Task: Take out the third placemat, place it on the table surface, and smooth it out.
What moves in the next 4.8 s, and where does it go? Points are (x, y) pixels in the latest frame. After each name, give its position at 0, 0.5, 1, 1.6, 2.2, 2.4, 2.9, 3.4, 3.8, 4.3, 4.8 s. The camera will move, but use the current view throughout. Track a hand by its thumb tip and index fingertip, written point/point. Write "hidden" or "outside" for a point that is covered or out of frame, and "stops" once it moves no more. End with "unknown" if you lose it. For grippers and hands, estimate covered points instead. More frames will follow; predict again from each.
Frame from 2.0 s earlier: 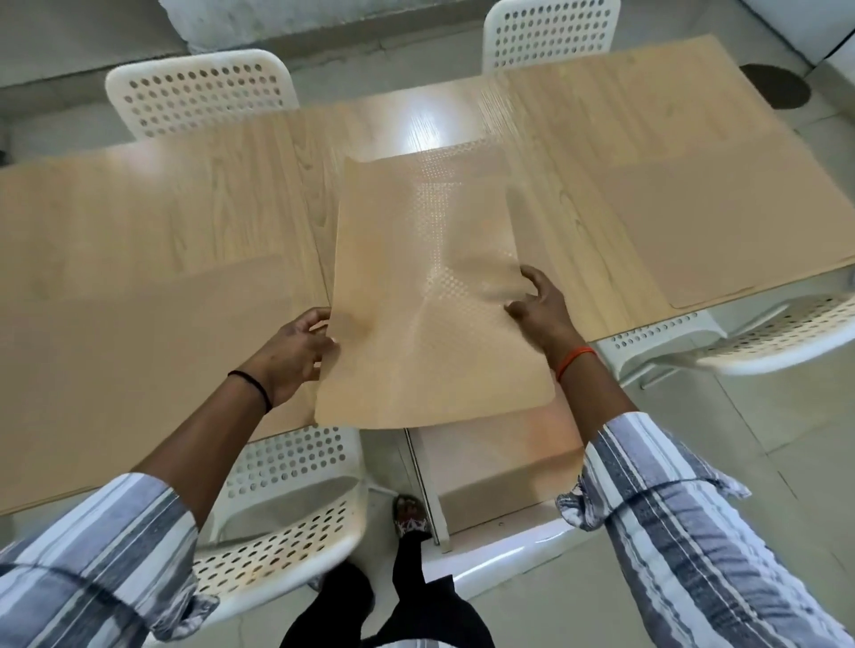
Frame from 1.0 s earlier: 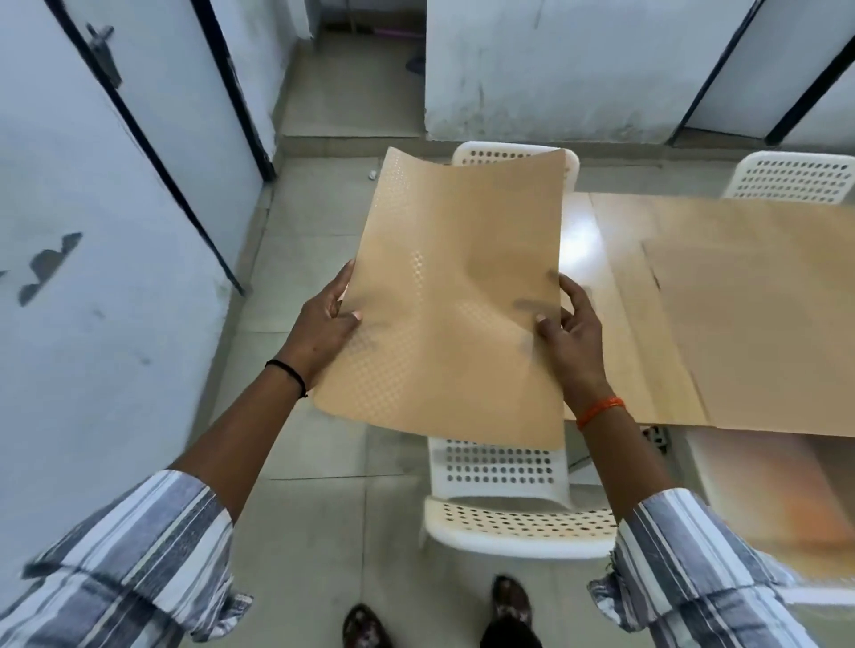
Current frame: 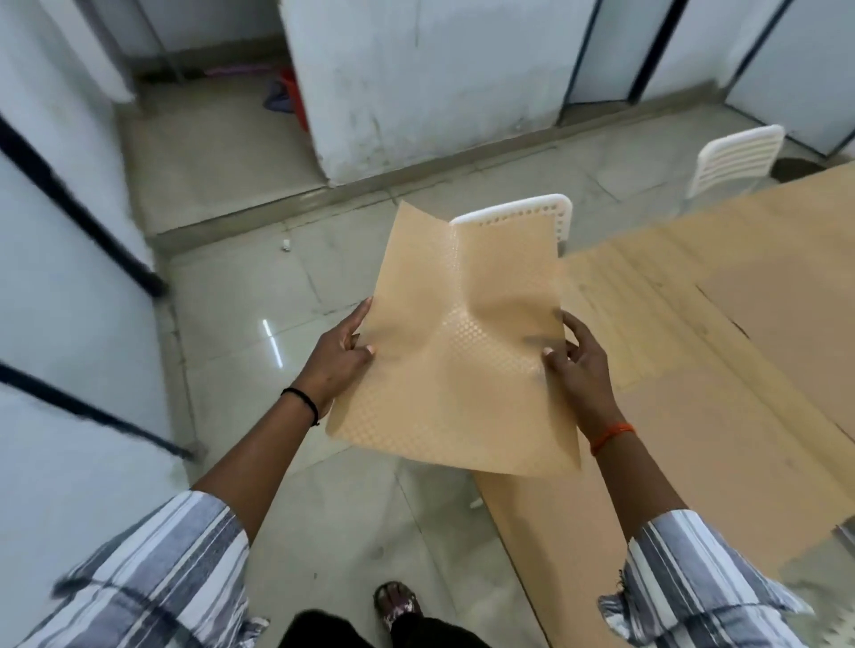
tan textured placemat: (462, 345) (493, 305) (521, 303) (543, 295) (546, 306) (550, 311) (557, 308) (556, 305) (556, 303) (554, 307) (547, 309)
left hand: (368, 353)/(371, 299) (429, 263)/(453, 238) (480, 249)/(482, 258) (492, 260)/(484, 261) (517, 261)/(543, 285) (519, 268)/(542, 291) (516, 269)/(544, 293) (512, 270)/(545, 291) (508, 271)/(545, 292) (504, 275)/(543, 296) (496, 277)/(534, 298)
right hand: (549, 354)/(555, 314) (546, 322)/(579, 315) (548, 348)/(583, 344) (506, 317)/(540, 336) (483, 269)/(508, 303) (475, 279)/(507, 304) (472, 286)/(510, 306) (487, 277)/(503, 307) (493, 275)/(501, 305) (488, 281)/(497, 310) (479, 285)/(487, 313)

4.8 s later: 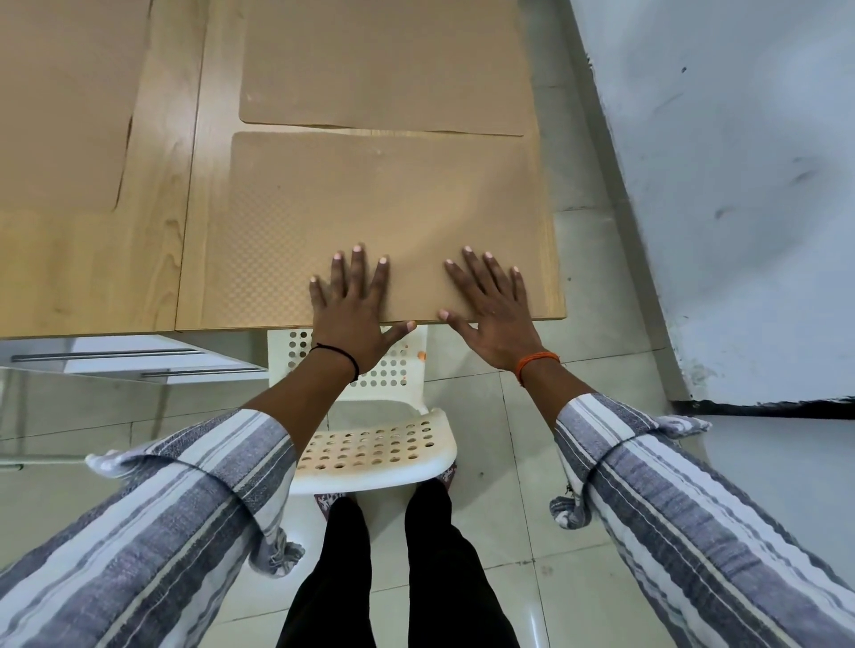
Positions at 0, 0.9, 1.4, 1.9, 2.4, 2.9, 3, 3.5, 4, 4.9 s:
left hand: (412, 319)/(380, 256) (382, 222)/(373, 201) (374, 186)/(369, 148) (375, 188)/(368, 146) (376, 191)/(369, 151) (461, 274)/(457, 238) (461, 277)/(456, 241) (324, 262)/(312, 219) (316, 264)/(306, 221) (380, 182)/(383, 150)
right hand: (446, 311)/(454, 263) (459, 246)/(464, 225) (392, 172)/(387, 137) (467, 175)/(479, 142) (485, 270)/(512, 233) (495, 270)/(511, 236) (495, 269)/(511, 235) (493, 270)/(511, 235) (459, 264)/(480, 228) (378, 262)/(389, 224)

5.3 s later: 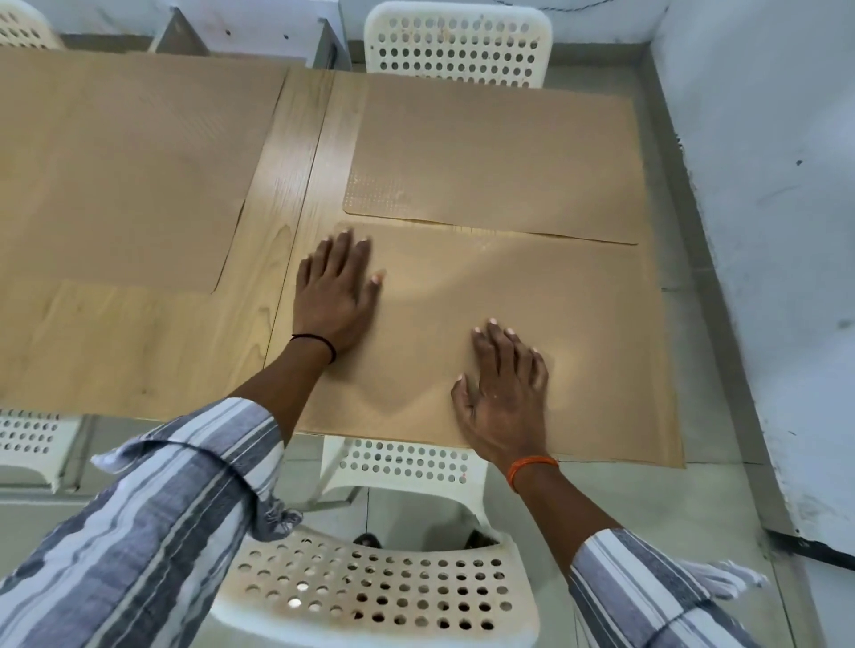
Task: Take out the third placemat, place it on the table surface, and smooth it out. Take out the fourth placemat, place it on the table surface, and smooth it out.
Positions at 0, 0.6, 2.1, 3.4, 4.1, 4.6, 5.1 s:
tan textured placemat: (154, 163) (154, 163) (154, 163) (154, 163) (148, 168) (138, 173) (28, 202)
left hand: (375, 276)/(363, 238) (372, 410)/(348, 362) (372, 400)/(351, 351) (14, 206)/(1, 192) (18, 200)/(18, 209) outside/(9, 165) outside
right hand: (468, 376)/(484, 334) (465, 391)/(484, 342) (554, 429)/(568, 381) (176, 219)/(232, 200) (201, 222)/(241, 224) (198, 215)/(218, 196) (103, 211)/(72, 182)

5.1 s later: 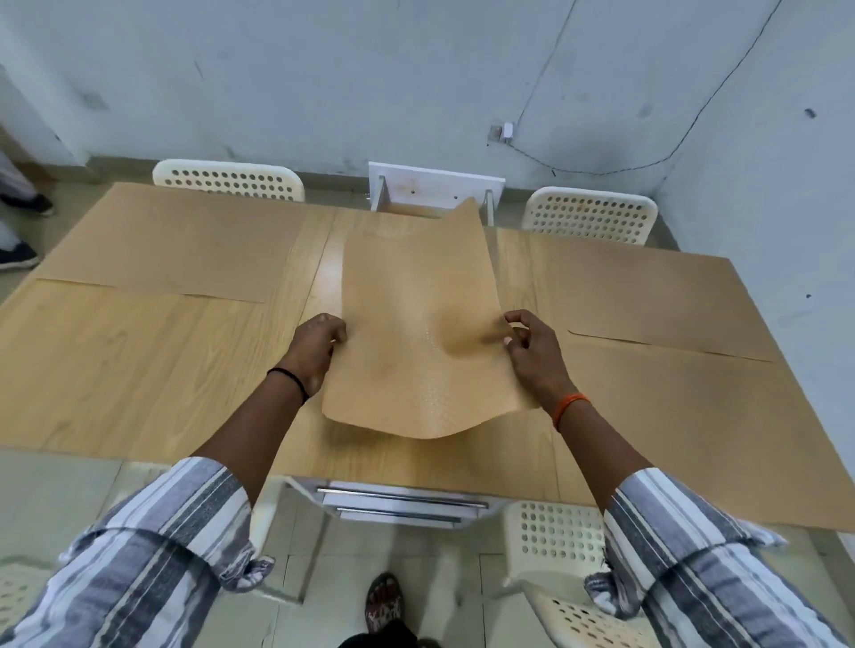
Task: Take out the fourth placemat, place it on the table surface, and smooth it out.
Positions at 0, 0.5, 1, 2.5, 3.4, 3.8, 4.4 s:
tan textured placemat: (421, 327) (340, 406) (136, 427) (84, 356) stops
left hand: (342, 339)/(341, 334) (233, 429)/(248, 421) (34, 480)/(49, 481) (35, 435)/(48, 386) (35, 428)/(48, 380) (35, 427)/(48, 379) (36, 415)/(50, 378)
right hand: (511, 340)/(500, 321) (448, 384)/(431, 372) (236, 371)/(212, 364) (83, 441)/(119, 391) (89, 436)/(123, 386) (89, 436)/(123, 386) (81, 430)/(123, 384)

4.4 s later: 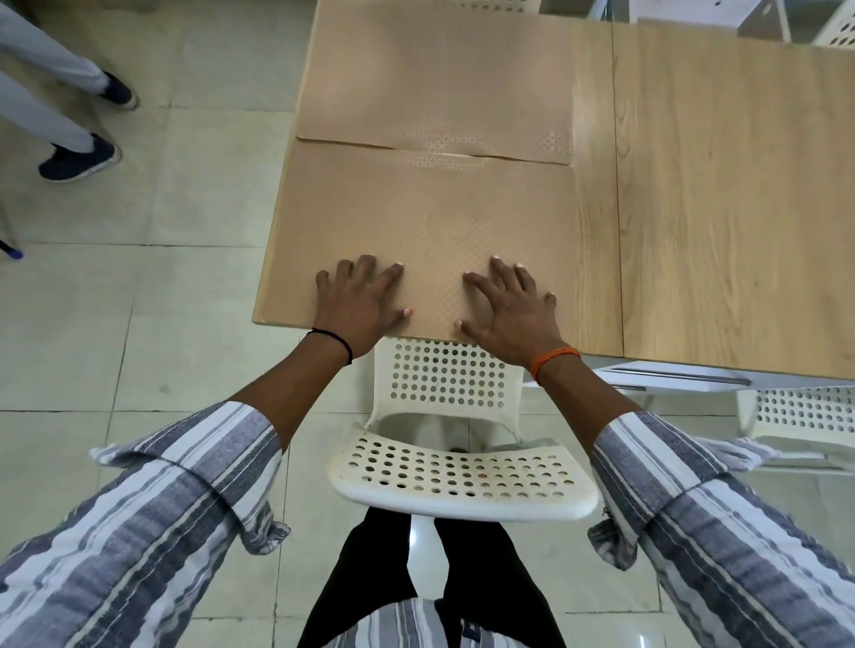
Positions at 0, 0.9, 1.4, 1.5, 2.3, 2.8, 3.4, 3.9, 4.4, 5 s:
left hand: (406, 307)/(392, 266) (404, 211)/(404, 169) (404, 212)/(404, 173) (404, 213)/(404, 175) (491, 304)/(487, 265) (342, 283)/(331, 245) (332, 285)/(327, 244) (434, 205)/(439, 175) (320, 209)/(323, 175) (346, 200)/(343, 179)
right hand: (459, 322)/(472, 272) (428, 205)/(435, 170) (519, 207)/(549, 177) (518, 222)/(550, 192) (526, 294)/(551, 260) (523, 295)/(551, 261) (388, 283)/(405, 241) (391, 282)/(411, 258) (390, 282)/(405, 242) (410, 252)/(428, 217)

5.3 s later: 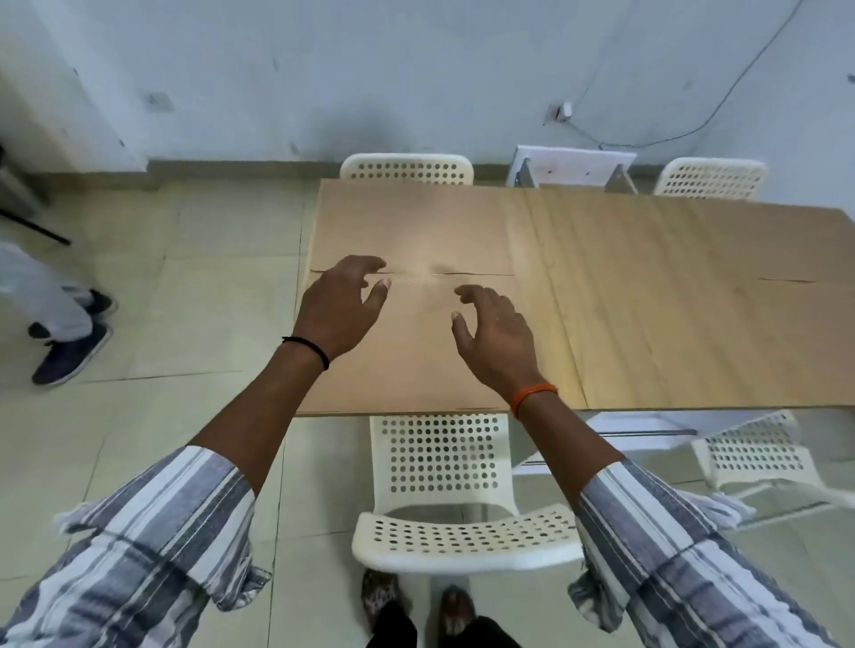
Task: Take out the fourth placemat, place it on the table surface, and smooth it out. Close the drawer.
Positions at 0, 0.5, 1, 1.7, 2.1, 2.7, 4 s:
left hand: (385, 279)/(384, 265) (385, 203)/(394, 195) (86, 52)/(112, 49) outside outside outside outside
right hand: (457, 314)/(461, 293) (526, 254)/(530, 207) (298, 96)/(295, 40) outside outside outside outside

